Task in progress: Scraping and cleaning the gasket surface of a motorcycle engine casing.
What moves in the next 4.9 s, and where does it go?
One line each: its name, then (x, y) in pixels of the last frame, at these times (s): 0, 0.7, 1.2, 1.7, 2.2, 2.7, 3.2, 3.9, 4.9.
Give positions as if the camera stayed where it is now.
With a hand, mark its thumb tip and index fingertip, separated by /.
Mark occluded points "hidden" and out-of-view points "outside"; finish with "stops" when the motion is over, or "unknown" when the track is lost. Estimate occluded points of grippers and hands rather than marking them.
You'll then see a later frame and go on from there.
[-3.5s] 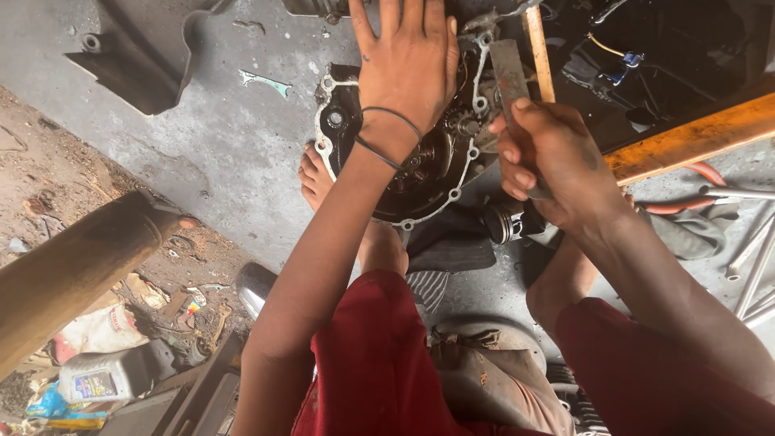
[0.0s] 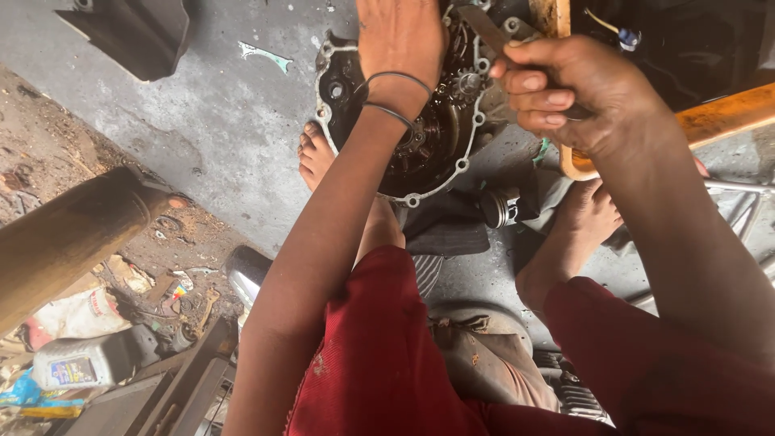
flat metal scraper blade: (513, 58) (505, 87) (502, 71) (491, 81) (492, 80) (509, 56) (492, 65) (495, 65) (658, 122)
right hand: (514, 50)/(506, 73) (512, 78)/(501, 110) (507, 62)/(498, 86) (495, 75)/(484, 101) (500, 72)/(486, 104) (511, 44)/(504, 66) (500, 59)/(489, 87) (503, 58)/(490, 88) (668, 151)/(625, 163)

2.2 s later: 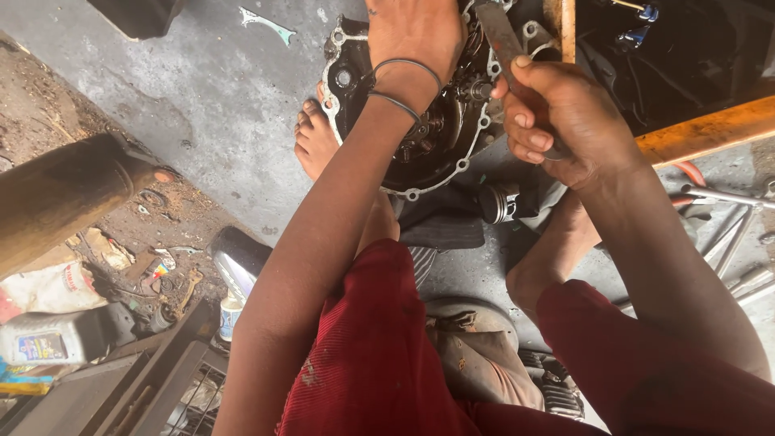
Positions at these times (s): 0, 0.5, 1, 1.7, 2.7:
flat metal scraper blade: (515, 68) (534, 44) (515, 53) (518, 53) (678, 122)
left hand: (445, 10)/(435, 15) (446, 15)/(439, 18) (450, 11)/(438, 16) (450, 10)/(436, 18) (358, 56)/(316, 8)
right hand: (523, 60)/(506, 92) (537, 31)/(529, 54) (524, 47)/(510, 76) (527, 46)/(511, 77) (687, 151)/(639, 162)

